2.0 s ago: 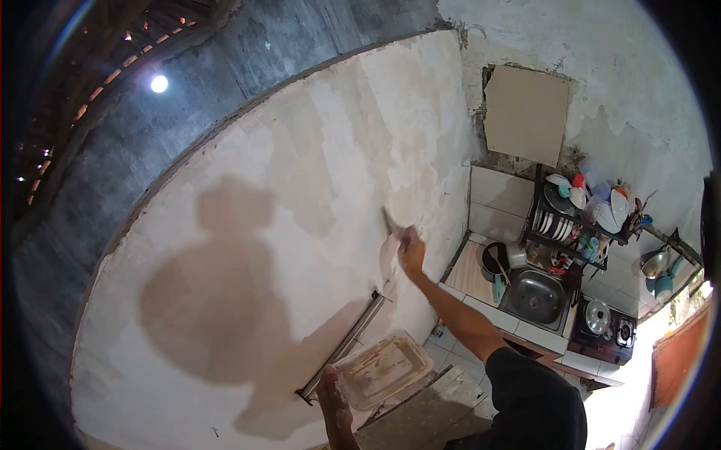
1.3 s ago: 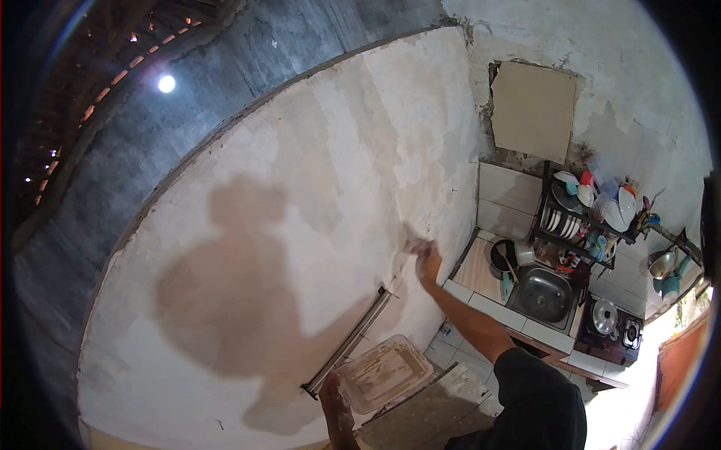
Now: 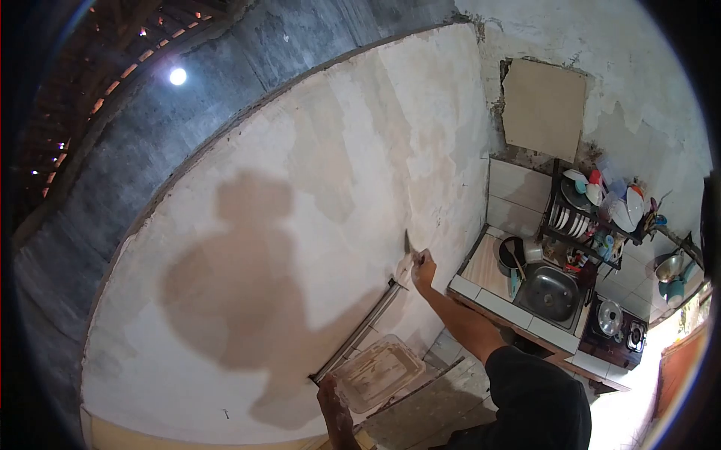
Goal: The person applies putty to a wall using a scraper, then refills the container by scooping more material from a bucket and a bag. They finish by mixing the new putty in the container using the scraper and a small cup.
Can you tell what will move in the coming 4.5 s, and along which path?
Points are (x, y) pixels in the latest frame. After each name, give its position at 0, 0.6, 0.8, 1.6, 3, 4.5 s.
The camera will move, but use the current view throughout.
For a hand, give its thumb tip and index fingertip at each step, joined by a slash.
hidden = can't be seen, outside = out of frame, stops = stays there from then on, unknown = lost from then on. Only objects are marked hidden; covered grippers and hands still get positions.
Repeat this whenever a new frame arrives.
red-handled putty scraper: (411, 249) (409, 322) (408, 364) (388, 419) (422, 442) (463, 324)
white rectangular plastic container: (376, 373) (376, 384) (365, 390) (348, 440) outside (371, 409)
left hand: (328, 382)/(333, 375) (325, 390)/(335, 381) (326, 405)/(331, 393) outside/(328, 448) outside (329, 437)/(324, 405)
right hand: (417, 255)/(421, 260) (414, 316)/(408, 307) (415, 362)/(406, 347) (391, 416)/(389, 408) (423, 441)/(415, 430) (467, 325)/(465, 321)

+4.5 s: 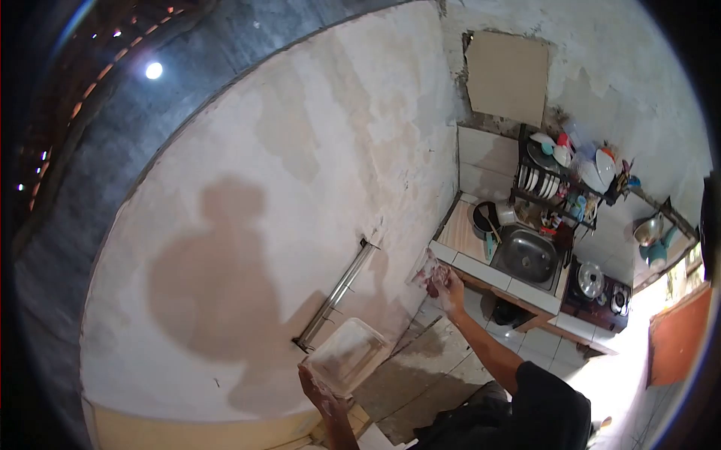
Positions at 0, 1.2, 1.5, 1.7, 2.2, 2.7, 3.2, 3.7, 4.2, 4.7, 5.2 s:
red-handled putty scraper: (431, 274) (389, 224) (396, 224) (384, 219) (383, 210) (418, 243) (409, 296) (395, 361) (413, 237) (388, 205) (381, 268)
white rectangular plastic container: (347, 358) (388, 313) (391, 315) (390, 319) (385, 319) (385, 321) (384, 330) (365, 355) (341, 365) (364, 364) (376, 351)
left hand: (309, 387)/(303, 358) (345, 312)/(357, 309) (347, 314)/(360, 311) (346, 321)/(359, 316) (344, 328)/(354, 321) (342, 323)/(355, 317) (344, 330)/(352, 327) (328, 366)/(336, 359) (302, 382)/(314, 369) (320, 374)/(334, 366) (333, 361)/(344, 355)
right hand: (435, 275)/(433, 272) (398, 233)/(396, 228) (399, 229)/(398, 225) (394, 228)/(391, 223) (387, 213)/(385, 218) (425, 242)/(422, 240) (424, 296)/(419, 292) (414, 366)/(395, 364) (418, 238)/(416, 241) (392, 213)/(391, 210) (390, 264)/(387, 266)

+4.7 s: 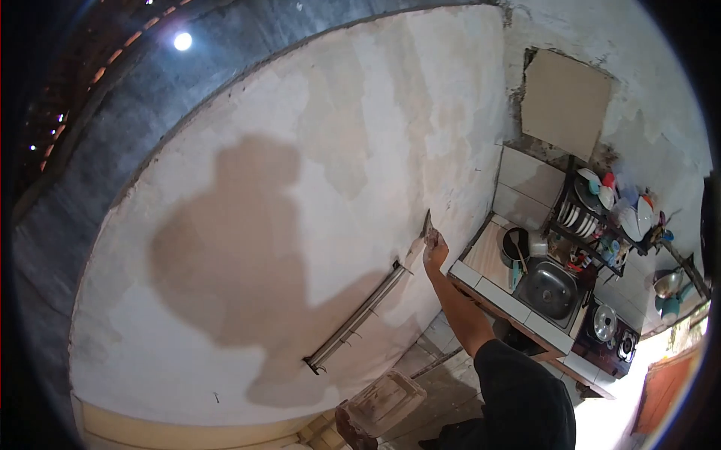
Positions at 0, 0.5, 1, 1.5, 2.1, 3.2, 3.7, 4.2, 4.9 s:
red-handled putty scraper: (428, 226) (420, 308) (415, 395) (447, 378) (463, 397) (452, 275) (417, 234) (436, 341) (463, 390)
white rectangular plastic container: (384, 404) (398, 390) (386, 394) (364, 416) (360, 430) (384, 392) (391, 381) (396, 374) (385, 382)
left hand: (334, 409)/(351, 402) (351, 396)/(363, 390) (343, 413)/(352, 401) (340, 449)/(327, 425) outside/(315, 440) (335, 400)/(342, 384) (348, 396)/(355, 381) (357, 391)/(361, 373) (371, 419)/(353, 400)
right hand: (431, 235)/(430, 232) (433, 305)/(429, 306) (440, 413)/(420, 410) (461, 395)/(455, 390) (473, 409)/(470, 407) (460, 274)/(453, 283) (421, 237)/(418, 241) (453, 344)/(448, 341) (472, 396)/(469, 394)

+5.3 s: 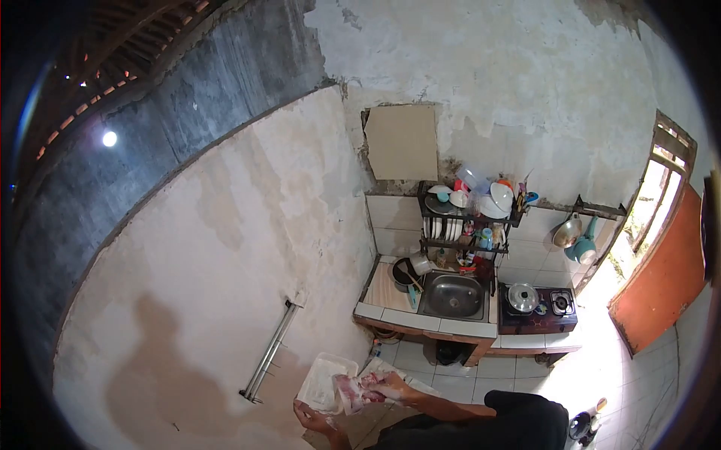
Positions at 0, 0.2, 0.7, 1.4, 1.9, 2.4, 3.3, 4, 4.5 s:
red-handled putty scraper: (357, 391) (368, 387) (378, 381) (384, 403) (377, 409) stops
white rectangular plastic container: (327, 384) (321, 387) (363, 405) (384, 411) (378, 417) stops
left hand: (298, 405)/(299, 398) (292, 408)/(296, 400) (330, 420)/(332, 415) (356, 412)/(360, 418) (337, 445)/(341, 447) unknown
right hand: (365, 385)/(364, 386) (373, 382)/(372, 383) (385, 383)/(383, 379) (388, 400)/(383, 393) (414, 386)/(417, 374) unknown

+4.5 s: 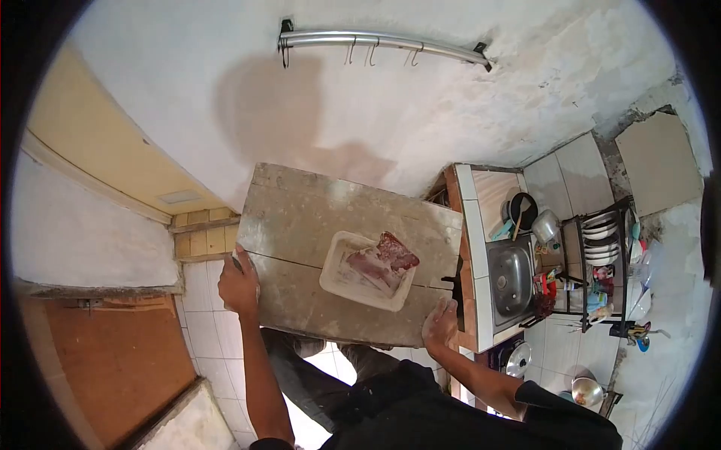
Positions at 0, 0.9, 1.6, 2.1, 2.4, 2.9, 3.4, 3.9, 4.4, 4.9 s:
red-handled putty scraper: (382, 262) (382, 262) (342, 308) (258, 397) (261, 442) outside outside outside outside outside
white rectangular plastic container: (367, 271) (367, 271) (334, 320) (268, 405) (273, 444) outside outside outside outside outside
left hand: (240, 249)/(232, 259) (342, 305)/(337, 232) (317, 359)/(288, 316) (278, 424)/(242, 421) outside outside outside outside outside outside
right hand: (443, 300)/(446, 306) (438, 301)/(442, 301) (444, 299)/(447, 303) (398, 343)/(411, 333) (271, 442)/(261, 429) outside outside outside outside outside

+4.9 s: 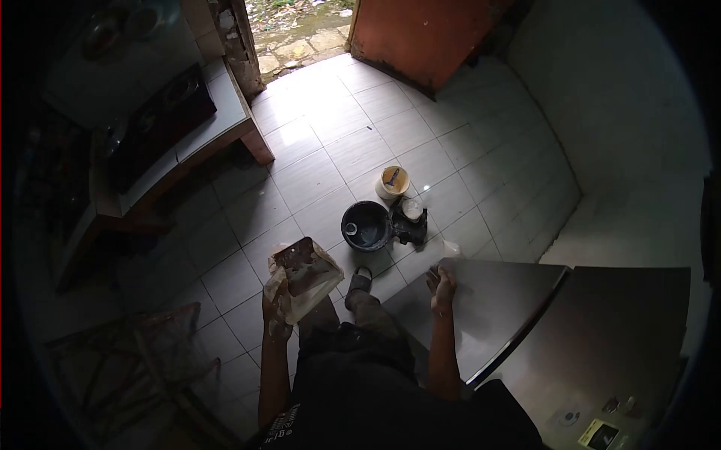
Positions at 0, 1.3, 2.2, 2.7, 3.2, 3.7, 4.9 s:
red-handled putty scraper: (300, 265) (342, 221) (341, 216) (339, 214) (349, 210) (348, 207) (344, 206)
white rectangular plastic container: (304, 281) (343, 232) (342, 226) (342, 224) (349, 220) (348, 217) (345, 215)
small clear plastic cup: (350, 228) (350, 228) (361, 230) (370, 222) (354, 221) (380, 215) hidden
left hand: (281, 281)/(283, 273) (333, 229)/(326, 229) (333, 224)/(326, 225) (332, 223)/(325, 225) (341, 218)/(334, 219) (340, 216)/(333, 217) (336, 215)/(329, 216)
right hand: (439, 268)/(435, 265) (355, 232)/(358, 234) (366, 234)/(368, 234) (372, 228)/(374, 229) (360, 226)/(363, 225) (380, 221)/(384, 222) (361, 239)/(364, 239)

